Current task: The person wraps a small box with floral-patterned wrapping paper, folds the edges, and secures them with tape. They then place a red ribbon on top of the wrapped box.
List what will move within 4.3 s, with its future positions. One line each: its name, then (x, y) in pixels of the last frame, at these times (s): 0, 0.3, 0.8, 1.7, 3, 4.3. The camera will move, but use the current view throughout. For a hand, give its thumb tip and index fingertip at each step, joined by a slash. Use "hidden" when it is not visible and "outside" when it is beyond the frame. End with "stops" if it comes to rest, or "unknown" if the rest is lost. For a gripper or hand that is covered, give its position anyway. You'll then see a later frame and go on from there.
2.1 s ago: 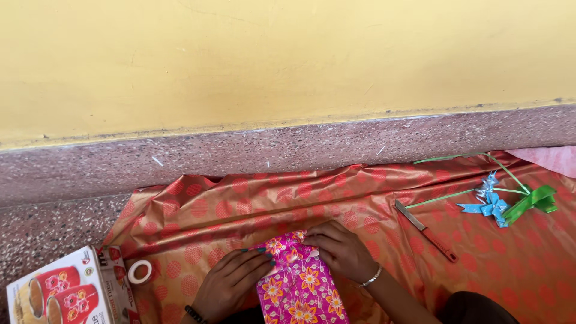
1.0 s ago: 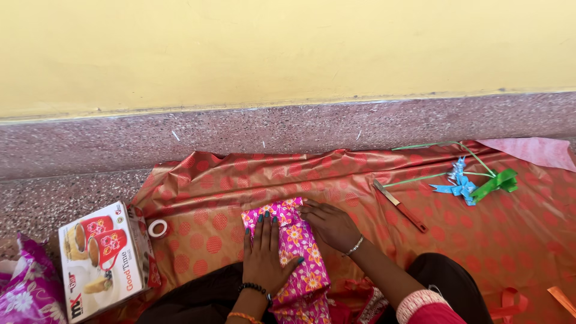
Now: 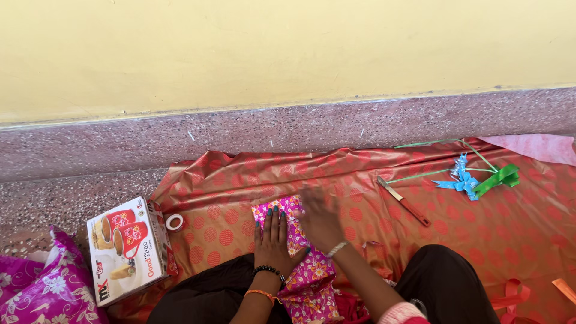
left hand: (306, 248)/(281, 214) (304, 250)/(278, 217) (290, 243)/(281, 216) (286, 240)/(277, 215) (282, 246)/(284, 226) (264, 210)/(258, 197)
right hand: (298, 213)/(303, 189) (295, 216)/(294, 195) (294, 226)/(292, 219) (289, 219)/(290, 213) (299, 205)/(296, 200) (321, 273)/(324, 249)

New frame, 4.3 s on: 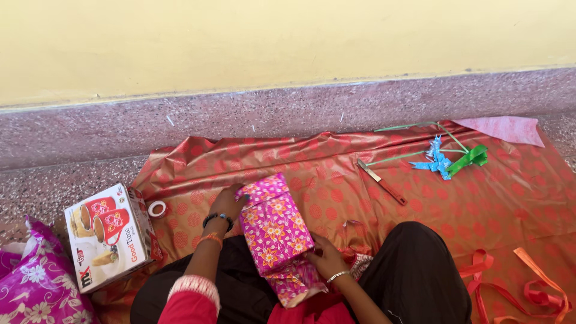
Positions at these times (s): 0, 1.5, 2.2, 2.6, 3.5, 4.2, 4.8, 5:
box wrapped in pink floral paper: (275, 229) (266, 212) (256, 211) (259, 213) (258, 216) (266, 218) (283, 221) (287, 217)
left hand: (248, 196)/(242, 183) (211, 222)/(208, 203) (199, 217)/(186, 212) (204, 217)/(202, 212) (204, 216)/(197, 208) (215, 214)/(208, 206) (242, 214)/(226, 202) (245, 206)/(241, 197)
right hand: (305, 254)/(308, 232) (254, 189)/(246, 174) (209, 187)/(208, 179) (210, 188)/(207, 181) (207, 191)/(202, 182) (230, 190)/(219, 189) (250, 185)/(246, 183) (264, 174)/(258, 172)

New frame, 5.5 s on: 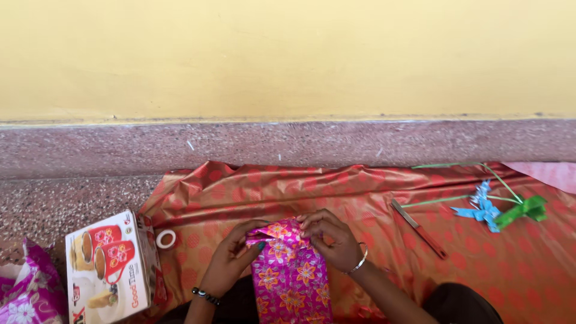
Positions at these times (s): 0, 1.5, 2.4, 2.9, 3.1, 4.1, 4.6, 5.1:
box wrapped in pink floral paper: (290, 277) (304, 315) (300, 311) (298, 314) (297, 315) (296, 305) stops
left hand: (263, 245)/(266, 222) (297, 291)/(303, 268) (301, 280)/(302, 257) (294, 270)/(299, 257) (293, 268)/(297, 256) (287, 274)/(291, 252) (287, 280)/(287, 250) (281, 269)/(284, 247)
right hand: (309, 237)/(305, 235) (327, 287)/(326, 276) (322, 276)/(321, 269) (313, 290)/(316, 280) (304, 290)/(308, 260) (305, 280)/(303, 268) (322, 277)/(320, 250) (317, 271)/(306, 252)

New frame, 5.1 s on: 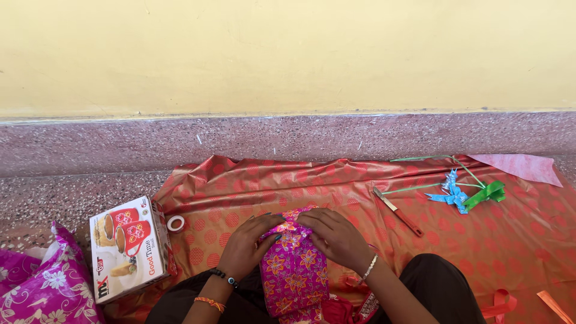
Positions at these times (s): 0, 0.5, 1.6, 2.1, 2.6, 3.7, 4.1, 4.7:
box wrapped in pink floral paper: (293, 263) (295, 263) (312, 273) (300, 257) (295, 240) (292, 244) stops
left hand: (278, 236)/(280, 218) (278, 235)/(283, 220) (303, 277)/(296, 228) (292, 251)/(268, 215) (296, 252)/(263, 218) (294, 260)/(259, 232) (296, 261)/(260, 233) (278, 261)/(285, 240)
right hand: (309, 236)/(299, 218) (307, 244)/(301, 232) (325, 278)/(316, 217) (301, 249)/(290, 203) (307, 251)/(289, 217) (320, 231)/(326, 213) (319, 228)/(325, 221) (322, 222)/(320, 225)

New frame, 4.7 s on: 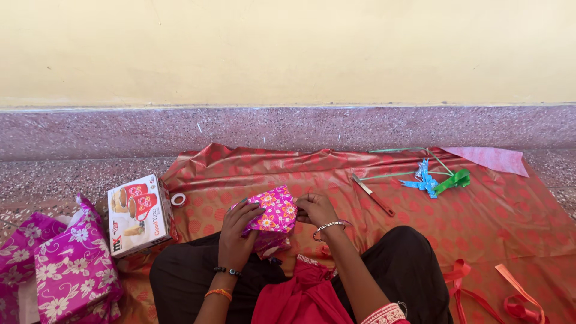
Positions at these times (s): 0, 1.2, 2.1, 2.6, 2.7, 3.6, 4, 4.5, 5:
left hand: (256, 228)/(261, 209) (247, 219)/(251, 206) (242, 218)/(240, 215) (246, 223)/(247, 201) (244, 221)/(251, 207) (246, 214)/(250, 206) (244, 211)/(248, 203) (252, 210)/(256, 196) (254, 197)/(256, 184)
right hand: (298, 200)/(296, 204) (292, 204)/(288, 195) (296, 207)/(297, 203) (298, 211)/(298, 211) (299, 211)/(298, 210) (279, 229)/(272, 200) (274, 230)/(267, 196) (285, 204)/(274, 194) (287, 193)/(267, 188)

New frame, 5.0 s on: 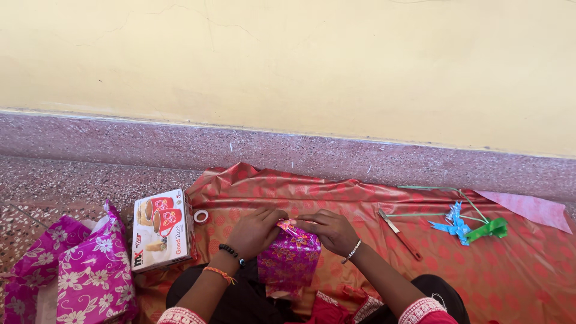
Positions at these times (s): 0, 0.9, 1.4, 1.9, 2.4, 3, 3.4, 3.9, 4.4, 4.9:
left hand: (280, 229)/(283, 216) (283, 239)/(286, 216) (276, 244)/(288, 230) (272, 262)/(268, 225) (269, 266)/(269, 236) (268, 262)/(278, 248) (268, 265)/(277, 249) (256, 260)/(273, 247) (269, 268)/(272, 256) (274, 247)/(294, 222)
right hand: (313, 228)/(294, 222) (295, 228)/(298, 218) (308, 240)/(298, 225) (301, 253)/(292, 233) (290, 257)/(282, 247) (302, 265)/(302, 255) (306, 264)/(302, 255) (303, 264)/(305, 251) (305, 262)/(306, 255) (308, 258)/(325, 239)

